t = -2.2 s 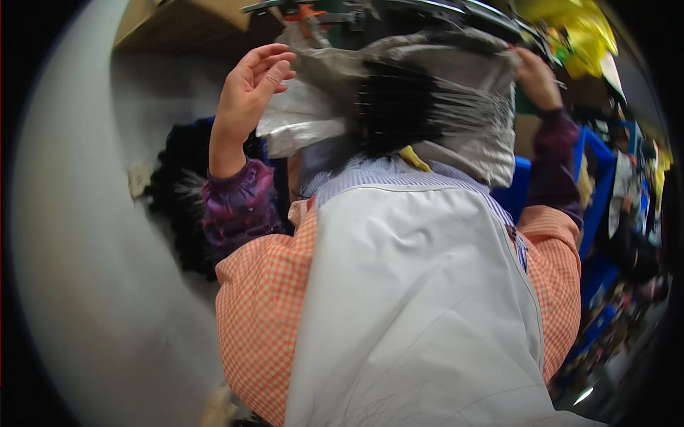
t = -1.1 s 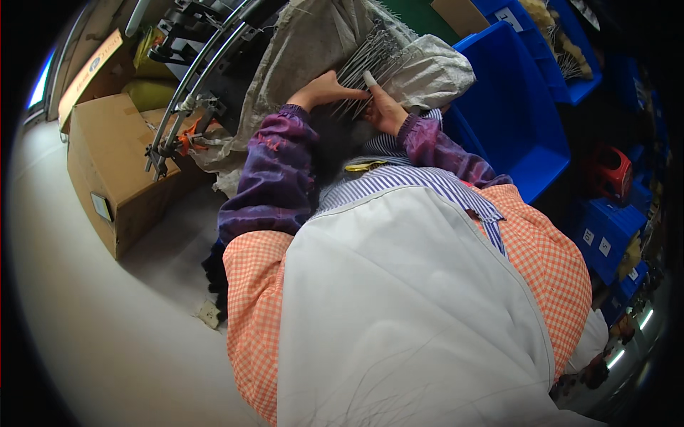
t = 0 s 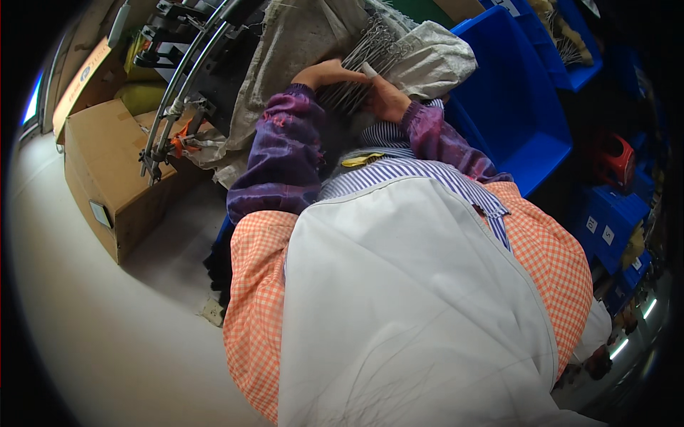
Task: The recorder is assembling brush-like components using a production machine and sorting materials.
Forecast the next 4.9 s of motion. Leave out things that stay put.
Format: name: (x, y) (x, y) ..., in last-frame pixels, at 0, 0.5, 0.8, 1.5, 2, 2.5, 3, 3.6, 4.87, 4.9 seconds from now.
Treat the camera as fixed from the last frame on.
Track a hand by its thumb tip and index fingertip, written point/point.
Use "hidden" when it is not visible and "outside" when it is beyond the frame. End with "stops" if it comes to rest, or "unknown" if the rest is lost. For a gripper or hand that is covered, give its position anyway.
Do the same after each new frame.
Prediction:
bundle of black wire-stemmed brushes: (340, 105) (345, 110) (362, 123) (352, 129) (337, 130) (456, 49) (486, 83) (523, 104) (474, 74) (474, 74)
black bristle brush: hidden hidden hidden hidden hidden hidden (448, 66) (431, 65) (410, 57) (412, 58)
white woven sack: (305, 48) (305, 48) (305, 48) (305, 48) (305, 48) (305, 112) (296, 100) stops
left hand: (368, 81)/(355, 76) (369, 88)/(367, 76) (383, 118)/(369, 88) (375, 110)/(365, 82) (273, 138)/(275, 123) (295, 173)/(276, 162) (437, 110)/(463, 84) (415, 73)/(412, 55) (418, 76)/(393, 54) (422, 79)/(397, 57)
right hand: (367, 67)/(353, 78) (363, 73)/(351, 82) (376, 102)/(371, 90) (367, 91)/(361, 70) (407, 67)/(401, 63) (529, 62)/(524, 55) (523, 92)/(517, 82) (542, 144)/(539, 135) (507, 70)/(499, 65) (513, 61)/(505, 52)

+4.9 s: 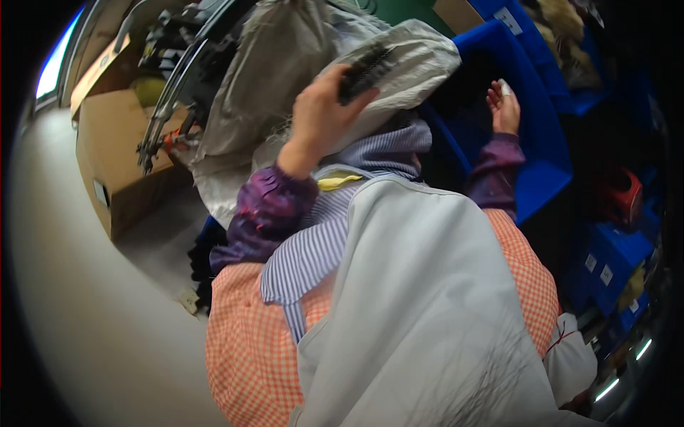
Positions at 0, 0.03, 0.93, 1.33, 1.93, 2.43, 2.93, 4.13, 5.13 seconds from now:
black bristle brush: (366, 70) (365, 71) outside (217, 0) outside outside outside outside outside
left hand: (372, 89)/(349, 67) (374, 93)/(351, 71) (288, 191)/(271, 180) (279, 193)/(268, 181) (279, 189)/(268, 178) (280, 187)/(269, 177) (280, 186)/(269, 177) (283, 180)/(273, 173) (278, 186)/(268, 177)
right hand: (503, 92)/(497, 86) (507, 81)/(500, 72) outside outside outside outside outside outside outside

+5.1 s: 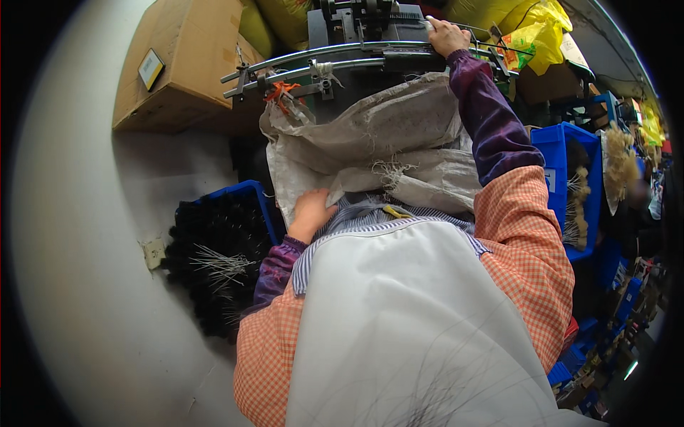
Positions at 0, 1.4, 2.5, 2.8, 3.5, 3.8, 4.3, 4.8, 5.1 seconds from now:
black bristle brush: (405, 19) (542, 204) hidden hidden hidden hidden hidden hidden hidden
white woven sack: (374, 149) (407, 156) (371, 157) stops
small brown oil bottle with nozzle: hidden hidden hidden hidden hidden hidden (231, 77) (211, 74) (203, 122)
left hand: (335, 208)/(327, 193) (266, 170)/(268, 161) (290, 209)/(272, 198) (271, 188)/(266, 187) (271, 96)/(266, 89) (277, 84)/(277, 83) (243, 73)/(237, 75) (223, 69)/(209, 69) (215, 116)/(199, 115)
right hand: (429, 26)/(429, 16) (535, 236)/(536, 233) (511, 153)/(512, 144) (496, 95)/(492, 93) (480, 110)/(475, 105) (474, 112)/(469, 107) (462, 104)/(457, 99) (451, 107)/(444, 102) (477, 127)/(476, 115)

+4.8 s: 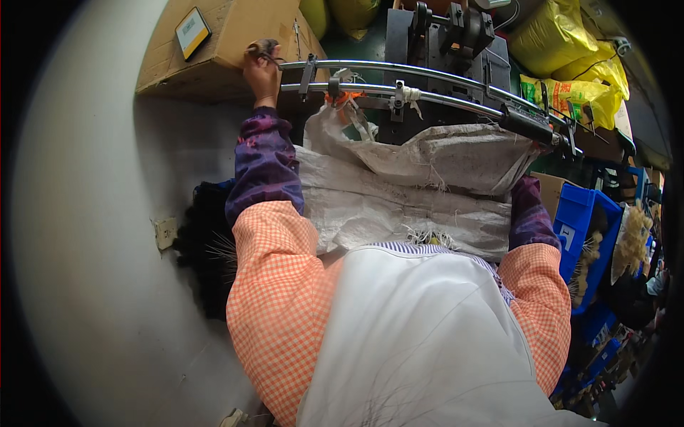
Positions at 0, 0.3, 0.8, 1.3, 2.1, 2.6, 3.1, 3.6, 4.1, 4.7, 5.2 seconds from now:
small brown oil bottle with nozzle: (264, 50) (246, 106) (433, 84) (445, 72) (391, 71) (425, 72) (431, 130) (321, 191) (233, 232) (266, 262) (331, 240)
black sliding machine handle: (526, 125) (526, 125) (526, 125) (524, 124) (521, 121) (487, 110) stops
left hand: (279, 48)/(263, 44) (261, 102)/(242, 97) (416, 95)/(440, 68) (438, 86)/(456, 60) (388, 97)/(392, 62) (419, 94)/(427, 60) (425, 153)/(432, 122) (334, 209)/(318, 184) (244, 232)/(234, 230) (288, 269)/(255, 265) (348, 250)/(317, 230)
right hand: (500, 146)/(495, 138) (519, 173)/(521, 161) (558, 152)/(551, 152) (535, 119)/(517, 120) (530, 115)/(517, 111) (494, 100)/(480, 100) (543, 135)/(544, 128) (426, 138)/(421, 125) (361, 187)/(351, 179) (276, 210)/(272, 201) (385, 121)/(377, 102)

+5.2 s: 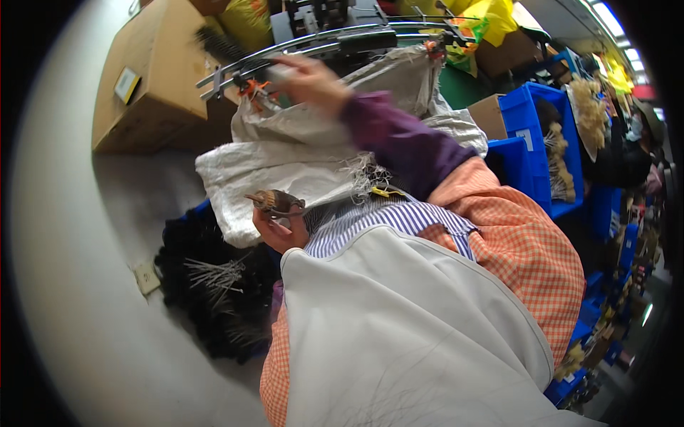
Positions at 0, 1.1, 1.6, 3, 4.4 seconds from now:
black bristle brush: (222, 46) (420, 15) (414, 30) (308, 20) hidden
small brown oil bottle with nozzle: (276, 202) (265, 169) (274, 165) (260, 176) (297, 52)
left hand: (294, 204)/(260, 199) (280, 176)/(259, 168) (288, 172)/(263, 163) (276, 182)/(253, 176) (300, 65)/(289, 45)
right hand: (275, 77)/(266, 69) outside (442, 33)/(441, 24) (315, 26)/(310, 18) (357, 30)/(352, 38)

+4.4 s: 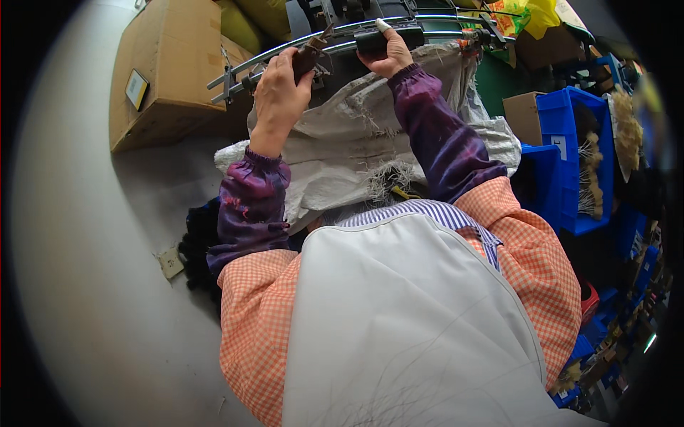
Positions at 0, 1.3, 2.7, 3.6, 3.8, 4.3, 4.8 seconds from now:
white woven sack: (363, 139) (363, 139) (363, 139) (363, 139) (363, 139) (363, 139) (367, 105)
small brown oil bottle with nozzle: (306, 58) (310, 89) (359, 159) (313, 175) (311, 174) (315, 177) (320, 171)
left hand: (310, 72)/(296, 50) (318, 106)/(298, 89) (369, 178)/(352, 155) (327, 188)/(308, 169) (324, 187)/(306, 170) (329, 190)/(309, 174) (332, 185)/(315, 169)
right hand: (377, 22)/(372, 30) (423, 54)/(427, 48) (496, 84)/(504, 78) (427, 47)/(440, 30) (428, 47)/(441, 32) (482, 70)/(490, 64) (512, 194)/(515, 192)

